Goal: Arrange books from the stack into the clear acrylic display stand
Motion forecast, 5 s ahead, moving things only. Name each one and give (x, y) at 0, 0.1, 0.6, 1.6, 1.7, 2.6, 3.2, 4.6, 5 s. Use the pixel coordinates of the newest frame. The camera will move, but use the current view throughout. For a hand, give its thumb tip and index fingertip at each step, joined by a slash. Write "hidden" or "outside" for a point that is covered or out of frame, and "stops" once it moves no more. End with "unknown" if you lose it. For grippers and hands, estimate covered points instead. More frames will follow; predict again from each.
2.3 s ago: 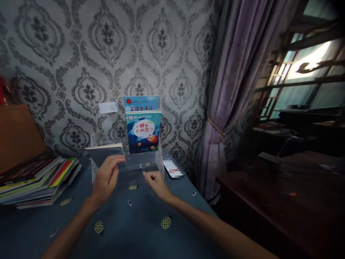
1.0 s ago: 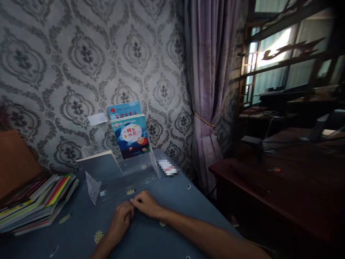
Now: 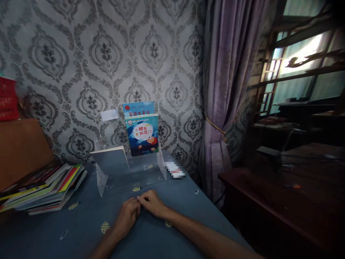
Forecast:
left hand: (135, 208)/(136, 217) (135, 208)/(137, 217) (135, 208)/(137, 218) (115, 116)/(125, 122) (119, 115)/(129, 122) (125, 115)/(134, 124) (123, 116)/(134, 123) (97, 206)/(98, 211) (94, 204)/(97, 207)
right hand: (136, 197)/(145, 207) (136, 197)/(145, 207) (136, 196)/(145, 208) (167, 119)/(159, 123) (166, 116)/(156, 120) (163, 116)/(151, 119) (162, 117)/(152, 121) (103, 206)/(119, 215) (102, 211)/(118, 216)

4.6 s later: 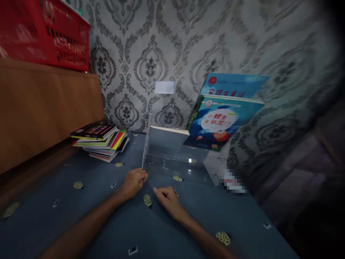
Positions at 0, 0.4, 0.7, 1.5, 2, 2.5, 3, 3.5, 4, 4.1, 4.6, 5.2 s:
black and magenta book with purple starburst cover: (93, 130) (93, 130) (93, 130) (93, 130) (93, 130) (93, 132) (96, 131) (95, 134) (98, 139) (96, 141) (100, 157) (124, 197)
left hand: (141, 179)/(142, 184) (137, 175)/(140, 179) (139, 173)/(143, 176) (128, 161)/(132, 162) (101, 145)/(104, 141) (101, 134)/(101, 131) (104, 139)/(100, 132) (102, 141)/(101, 136) (97, 154)/(101, 146) (96, 159)/(101, 150) (94, 180)/(101, 169) (127, 219)/(137, 209)
right hand: (153, 186)/(164, 201) (150, 190)/(163, 201) (150, 191)/(162, 204) (150, 192)/(161, 205) (150, 192)/(162, 205) (149, 192)/(161, 204) (150, 192)/(162, 204) (149, 192)/(161, 204) (150, 192)/(162, 202) (149, 192)/(162, 203) (150, 193)/(161, 205) (154, 190)/(163, 203)

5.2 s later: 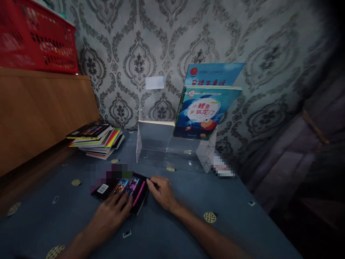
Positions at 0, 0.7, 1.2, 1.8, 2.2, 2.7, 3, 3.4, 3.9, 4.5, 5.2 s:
black and magenta book with purple starburst cover: (121, 189) (151, 201) (155, 200) (154, 203) (151, 201) (151, 200) (151, 200) (151, 198) (152, 195) (171, 182) (156, 205)
left hand: (124, 206)/(133, 198) (160, 204)/(164, 200) (140, 186)/(147, 182) (142, 185)/(147, 178) (143, 184)/(146, 178) (164, 238)/(166, 205) (163, 235)/(165, 207) (162, 233)/(166, 209) (162, 219)/(161, 212) (153, 172)/(149, 182) (145, 177)/(144, 178)
right hand: (146, 179)/(155, 190) (158, 179)/(153, 174) (149, 195)/(144, 181) (163, 203)/(165, 182) (164, 204)/(166, 183) (166, 202)/(166, 183) (168, 203)/(165, 188) (174, 223)/(168, 204) (176, 227)/(167, 207) (183, 182)/(178, 180) (169, 183)/(171, 186)

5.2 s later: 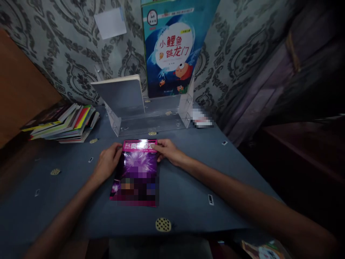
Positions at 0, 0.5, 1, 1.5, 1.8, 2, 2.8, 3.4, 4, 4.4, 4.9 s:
black and magenta book with purple starburst cover: (136, 170) (138, 172) (127, 173) (129, 166) (130, 166) (130, 167) (126, 171) (128, 171) (129, 167) stops
left hand: (125, 149)/(125, 150) (155, 151)/(151, 144) (149, 170)/(155, 156) (152, 164)/(150, 159) (151, 163)/(149, 161) (151, 163)/(149, 160) (137, 162)/(137, 157) (118, 167)/(117, 161) (139, 199)/(141, 180) (138, 196)/(142, 186) (137, 195)/(142, 185)
right hand: (147, 148)/(151, 150) (154, 143)/(156, 147) (153, 149)/(153, 152) (157, 146)/(151, 148) (157, 145)/(151, 149) (158, 145)/(151, 150) (152, 161)/(153, 164) (151, 160)/(146, 152) (147, 150)/(145, 143) (147, 158)/(142, 153) (149, 182)/(136, 177)

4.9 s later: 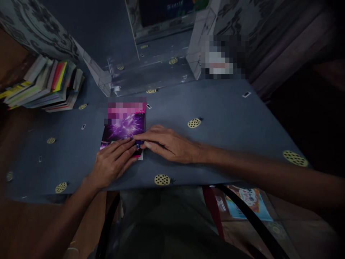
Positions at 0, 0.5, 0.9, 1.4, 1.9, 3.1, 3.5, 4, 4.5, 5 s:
left hand: (135, 157)/(140, 148) (135, 158)/(139, 149) (136, 158)/(138, 148) (136, 162)/(137, 147) (132, 158)/(138, 149) (118, 115)/(117, 109) (101, 108)/(101, 101) (116, 115)/(115, 109) unknown
right hand: (145, 144)/(130, 140) (145, 148)/(129, 146) (143, 165)/(142, 165) (140, 141)/(134, 139) (136, 127)/(135, 113) (136, 141)/(136, 112) (136, 139)/(136, 111) (137, 140)/(136, 110) (134, 137)/(131, 112) (115, 122)/(119, 102)

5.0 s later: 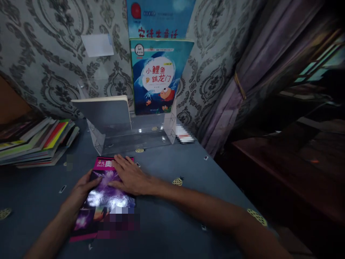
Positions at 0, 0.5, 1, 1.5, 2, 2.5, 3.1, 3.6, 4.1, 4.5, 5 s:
black and magenta book with purple starburst cover: (108, 196) (109, 190) (107, 190) (111, 188) (124, 172) (132, 160) (131, 162) (131, 164) (133, 159) (141, 151) (149, 142)
left hand: (108, 179)/(106, 165) (105, 177)/(105, 165) (100, 175)/(102, 165) (101, 177)/(103, 162) (116, 175)/(114, 170) (128, 169)/(128, 163) (128, 171)/(128, 166) (128, 171)/(128, 167) (132, 167)/(130, 163) (139, 158)/(134, 151) (146, 147)/(137, 135)
right hand: (104, 185)/(110, 161) (118, 223)/(119, 179) (120, 226)/(119, 179) (127, 185)/(128, 181) (139, 164)/(140, 163) (146, 162)/(146, 155) (145, 166)/(147, 159) (146, 167)/(147, 159) (149, 163)/(150, 156) (155, 155)/(156, 148) (165, 146)/(163, 142)

